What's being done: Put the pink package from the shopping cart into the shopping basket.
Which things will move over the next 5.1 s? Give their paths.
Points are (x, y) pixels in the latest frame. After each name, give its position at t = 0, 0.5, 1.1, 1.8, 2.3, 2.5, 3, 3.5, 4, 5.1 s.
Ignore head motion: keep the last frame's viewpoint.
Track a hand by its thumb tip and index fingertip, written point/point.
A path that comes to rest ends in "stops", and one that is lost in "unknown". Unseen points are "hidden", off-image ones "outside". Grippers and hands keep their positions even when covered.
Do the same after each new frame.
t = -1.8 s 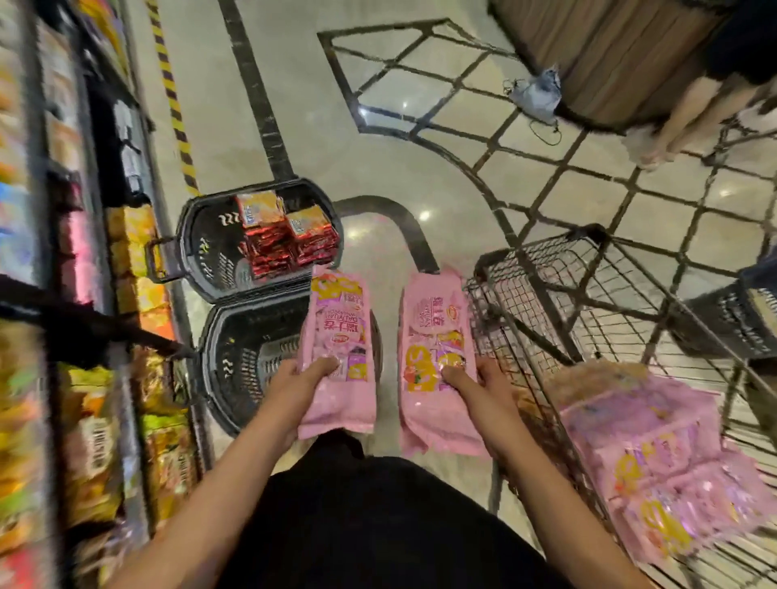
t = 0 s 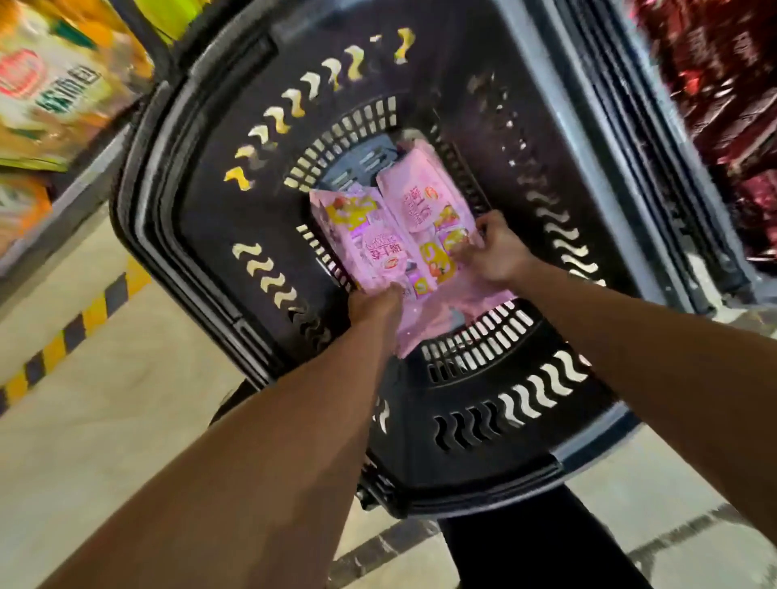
pink Swiss roll package: (437, 225) (443, 226) (479, 360) stops
left hand: (402, 289)/(385, 290) (400, 292)/(390, 293) (478, 475)/(417, 370) unknown
right hand: (454, 251)/(474, 234) (472, 255)/(477, 246) (577, 468)/(591, 363) unknown

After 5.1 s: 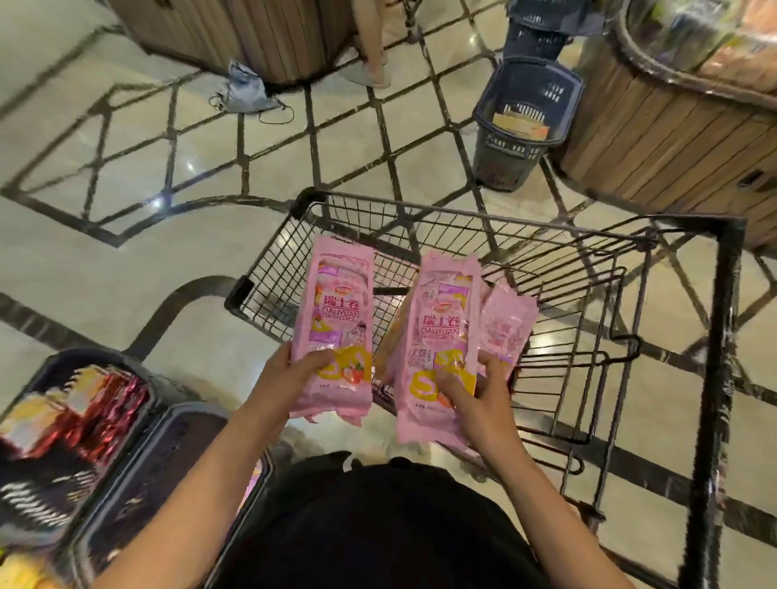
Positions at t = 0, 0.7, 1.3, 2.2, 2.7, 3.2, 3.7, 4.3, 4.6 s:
pink Swiss roll package: (336, 328) (92, 441) (88, 580) (169, 543) (206, 518) (241, 491) (230, 500) (189, 506) (189, 506)
pink Swiss roll package: (441, 347) (203, 367) (108, 446) (162, 480) (182, 490) (208, 474) (204, 475) (161, 488) (161, 488)
left hand: (333, 355)/(325, 345) (85, 467)/(104, 460) (88, 582)/(107, 575) (147, 536)/(173, 531) (205, 499)/(207, 501) (246, 476)/(250, 476) (233, 487)/(245, 510) (119, 541)/(106, 566) outside
right hand: (438, 373)/(459, 353) (194, 398)/(207, 364) (98, 457)/(104, 430) (152, 483)/(149, 472) (182, 484)/(172, 481) (212, 457)/(202, 457) (215, 454)/(203, 447) (106, 517)/(100, 503) (10, 524)/(22, 496)

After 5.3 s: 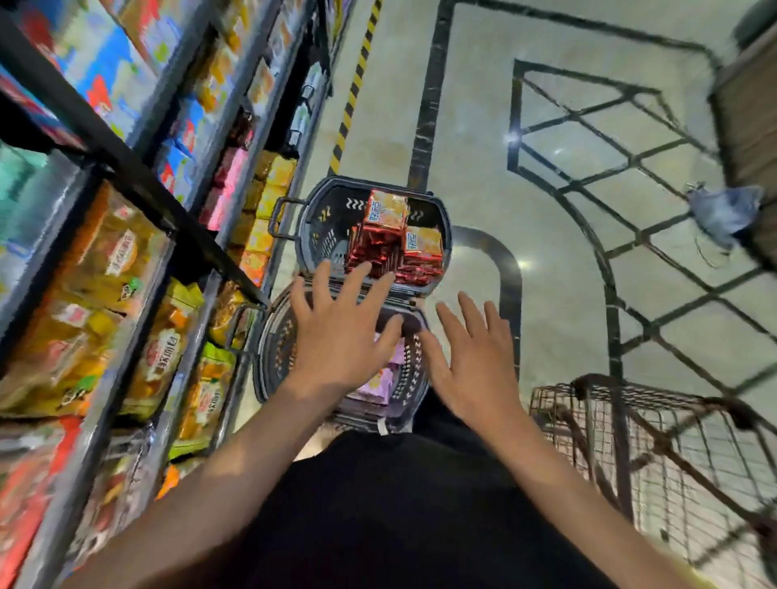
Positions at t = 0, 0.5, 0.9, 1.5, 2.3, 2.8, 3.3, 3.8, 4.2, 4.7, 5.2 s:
pink Swiss roll package: outside outside outside outside outside outside outside outside (679, 467) (465, 358) (365, 355)
pink Swiss roll package: hidden outside outside outside outside outside outside outside (751, 546) (562, 378) (444, 309)
left hand: (396, 316)/(386, 276) (552, 440)/(552, 389) outside/(671, 565) outside outside outside outside outside/(712, 575) (641, 483)/(620, 452) (460, 379)/(441, 360) (380, 363)/(358, 359)
right hand: (426, 330)/(440, 305) (571, 477)/(585, 450) outside outside outside outside outside outside (728, 576)/(730, 566) (554, 409)/(557, 393) (449, 331)/(450, 322)

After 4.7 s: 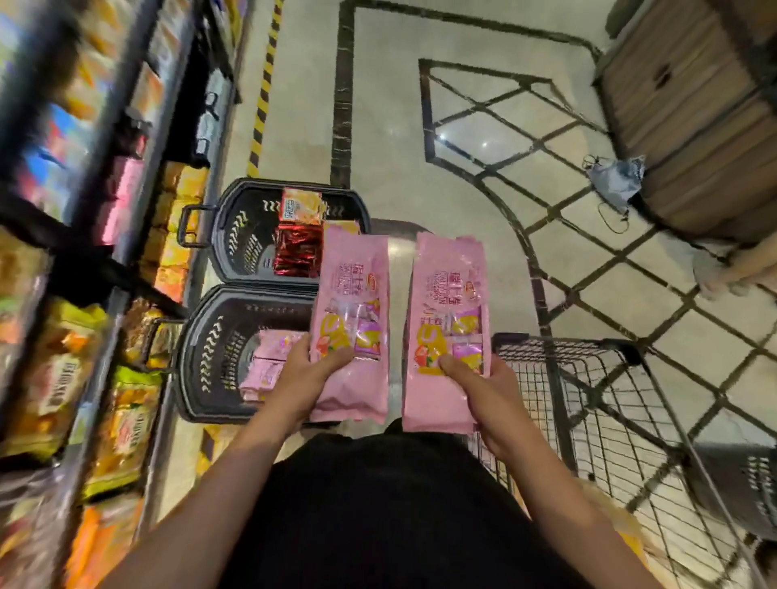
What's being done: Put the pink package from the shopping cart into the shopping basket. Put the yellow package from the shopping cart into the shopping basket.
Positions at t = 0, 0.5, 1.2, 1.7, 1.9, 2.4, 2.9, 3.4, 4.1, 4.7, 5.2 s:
pink Swiss roll package: (351, 323) (268, 343) (279, 368) (272, 366) (281, 368) stops
pink Swiss roll package: (447, 333) (339, 283) (301, 309) (283, 333) (286, 337) (291, 338) (306, 359) stops
left hand: (355, 348)/(341, 334) (284, 347)/(265, 347) (291, 363)/(290, 373) (288, 363)/(283, 376) (294, 364)/(291, 380) (306, 379)/(299, 395) (292, 356)/(269, 355) (289, 305)/(260, 304) (293, 254)/(264, 225) (479, 361)/(473, 318) (640, 586)/(632, 524)
right hand: (439, 362)/(445, 348) (347, 304)/(351, 297) (310, 323)/(319, 315) (294, 343)/(301, 329) (301, 343)/(305, 327) (317, 338)/(315, 332) (310, 310)/(311, 301) (313, 280)/(310, 264) (336, 247)/(347, 221) (523, 400)/(536, 377) outside

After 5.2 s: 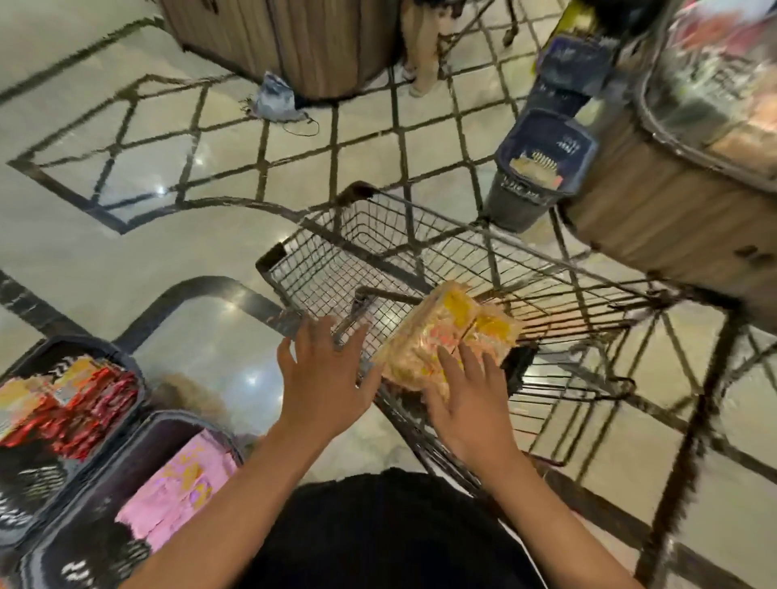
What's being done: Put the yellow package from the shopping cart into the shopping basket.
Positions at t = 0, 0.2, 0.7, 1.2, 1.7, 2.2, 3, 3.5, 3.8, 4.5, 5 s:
yellow Swiss roll package: (437, 330) (437, 330) (437, 330) (437, 329) (429, 336) (428, 331) (314, 352) (121, 481) (51, 574) outside (137, 549)
yellow Swiss roll package: (483, 346) (483, 346) (483, 346) (476, 351) (473, 353) (477, 356) (404, 343) (232, 387) (137, 450) (10, 504) (95, 499)
left hand: (378, 364)/(359, 332) (415, 364)/(400, 327) (417, 353)/(401, 330) (443, 353)/(411, 332) (431, 363)/(406, 345) (430, 332)/(409, 330) (306, 356)/(316, 363) (102, 506)/(128, 491) outside/(57, 576) outside (122, 550)/(149, 538)
right hand: (426, 378)/(440, 354) (458, 380)/(471, 363) (454, 382)/(475, 382) (447, 359)/(465, 380) (445, 368)/(468, 381) (481, 357)/(499, 373) (418, 354)/(427, 344) (240, 395)/(254, 378) (135, 455)/(149, 434) outside (83, 499)/(73, 490)

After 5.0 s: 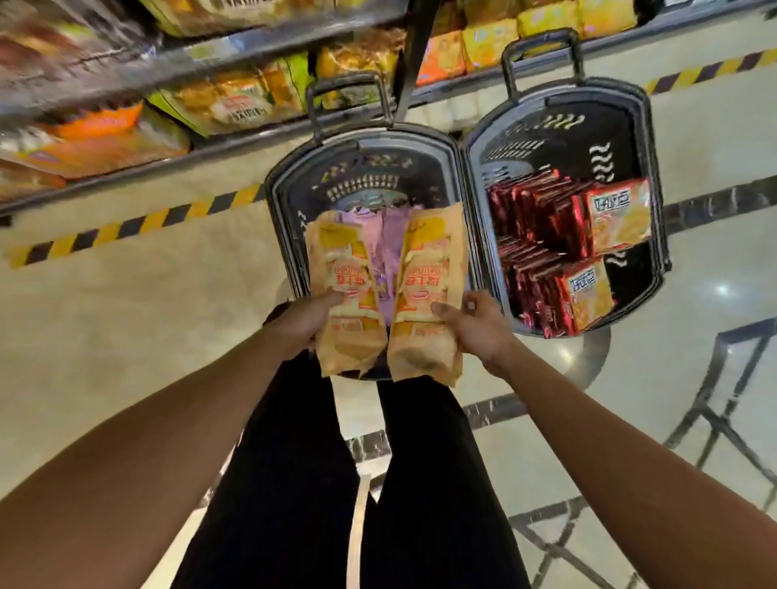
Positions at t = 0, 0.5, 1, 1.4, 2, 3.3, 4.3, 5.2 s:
yellow Swiss roll package: (346, 291) (357, 272) (363, 272) (368, 283) stops
yellow Swiss roll package: (430, 293) (410, 268) (409, 262) (400, 264) stops
left hand: (352, 292)/(348, 299) (367, 286)/(349, 287) (363, 292)/(344, 276) (379, 284)/(356, 247) (317, 269)/(303, 155) outside outside outside
right hand: (435, 304)/(454, 301) (413, 290)/(428, 278) (425, 295)/(432, 279) (419, 296)/(435, 273) (365, 319)/(428, 273) outside outside outside

